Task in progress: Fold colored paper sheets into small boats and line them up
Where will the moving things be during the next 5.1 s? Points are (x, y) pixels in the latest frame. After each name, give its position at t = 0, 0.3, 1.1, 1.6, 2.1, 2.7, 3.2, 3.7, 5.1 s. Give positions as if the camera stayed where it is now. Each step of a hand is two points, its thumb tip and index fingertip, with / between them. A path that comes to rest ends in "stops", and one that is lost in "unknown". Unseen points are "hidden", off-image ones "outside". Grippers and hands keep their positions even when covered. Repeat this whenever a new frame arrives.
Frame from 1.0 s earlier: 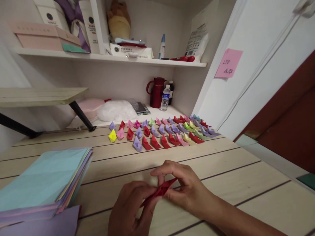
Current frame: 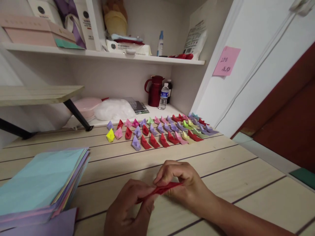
red paper boat: (160, 190) (154, 184) (155, 190) (162, 209) outside outside outside (184, 233) outside
left hand: (152, 192)/(154, 201) (152, 188)/(152, 197) (153, 183)/(151, 202) (154, 208)/outside outside outside outside outside unknown
right hand: (156, 192)/(161, 193) (153, 190)/(156, 187) (153, 187)/(165, 190) (161, 204)/(170, 204) outside (197, 227)/(192, 209) outside outside unknown

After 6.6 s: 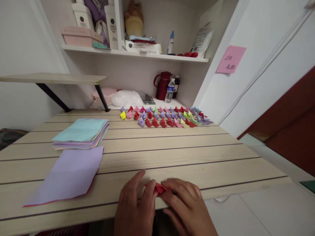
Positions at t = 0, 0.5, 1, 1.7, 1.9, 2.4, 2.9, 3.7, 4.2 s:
red paper boat: (159, 189) (162, 194) (160, 197) (160, 194) (161, 193) (160, 192) (160, 189) (162, 190) (162, 192)
left hand: (148, 192)/(153, 182) (148, 197)/(154, 190) (148, 200)/(151, 195) (149, 200)/(151, 195) (149, 200)/(153, 194) (150, 200)/(155, 192) (151, 194)/(155, 191) (156, 196)/(158, 199) (155, 194)/(157, 197)
right hand: (167, 204)/(159, 194) (171, 202)/(170, 203) (170, 203)/(166, 206) (171, 201)/(165, 203) (171, 195)/(167, 196) (168, 194)/(163, 196) (167, 194)/(164, 195) (164, 190)/(161, 191) (165, 191)/(165, 196)

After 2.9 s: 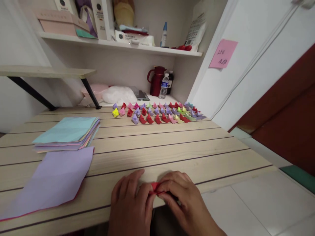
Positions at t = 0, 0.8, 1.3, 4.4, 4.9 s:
red paper boat: (155, 188) (157, 189) (157, 191) (155, 181) (161, 200)
left hand: (146, 194)/(150, 190) (151, 195)/(153, 199) (150, 193)/(152, 196) (134, 202)/(145, 179) unknown
right hand: (162, 192)/(159, 194) (159, 189)/(156, 191) (160, 190)/(160, 195) (166, 201)/(153, 185) (172, 201)/(166, 196)

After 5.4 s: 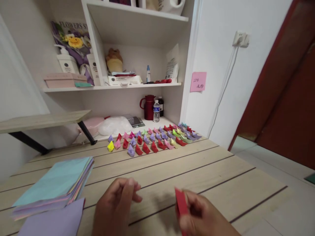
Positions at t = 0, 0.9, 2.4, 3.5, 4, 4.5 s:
red paper boat: (182, 206) (150, 175) (144, 174) (147, 174) (150, 178) (149, 178)
left hand: (134, 179)/(135, 190) (144, 170)/(139, 167) (140, 171)/(137, 180) (142, 172)/(139, 182) (138, 175)/(136, 169) (140, 179)/(141, 171)
right hand: (176, 229)/(186, 225) (147, 165)/(155, 174) (151, 180)/(142, 167) (154, 169)/(149, 170) (157, 164)/(150, 162) (153, 172)/(151, 174)

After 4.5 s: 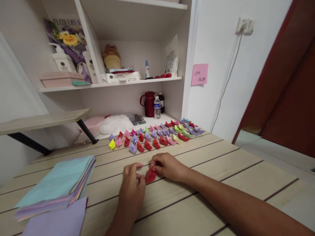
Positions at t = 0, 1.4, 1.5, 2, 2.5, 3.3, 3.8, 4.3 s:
red paper boat: (151, 175) (150, 179) (150, 183) (154, 185) (154, 184) (153, 180) stops
left hand: (142, 176)/(143, 168) (142, 179)/(144, 190) (142, 178)/(144, 192) (144, 178)/(145, 190) (151, 197)/(148, 185) (145, 186)/(149, 190) (146, 187)/(150, 190) (141, 184)/(148, 183)
right hand: (155, 169)/(153, 171) (151, 182)/(150, 178) (152, 182)/(150, 179) (153, 171)/(151, 172) (155, 170)/(152, 170) (156, 183)/(153, 182) (156, 178)/(152, 181) (157, 178)/(155, 182)

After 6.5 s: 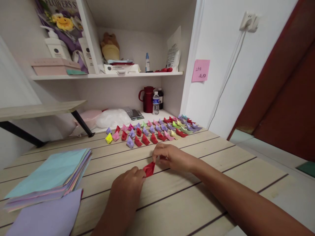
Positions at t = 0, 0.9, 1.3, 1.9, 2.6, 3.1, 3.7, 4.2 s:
red paper boat: (149, 170) (144, 170) (146, 162) (144, 163) (144, 165) (144, 167) (150, 168) (150, 168)
left hand: (140, 177)/(144, 181) (124, 158)/(126, 159) (128, 158)/(128, 157) (148, 170)/(151, 172) (129, 157)/(132, 162) (129, 165)/(133, 174) (139, 172)/(144, 177) (145, 177)/(149, 184)
right hand: (161, 162)/(154, 164) (154, 170)/(153, 169) (154, 167)/(154, 165) (152, 168)/(151, 166) (156, 169)/(155, 167) (155, 164)/(153, 163) (163, 174)/(159, 167) (159, 178)/(158, 171)

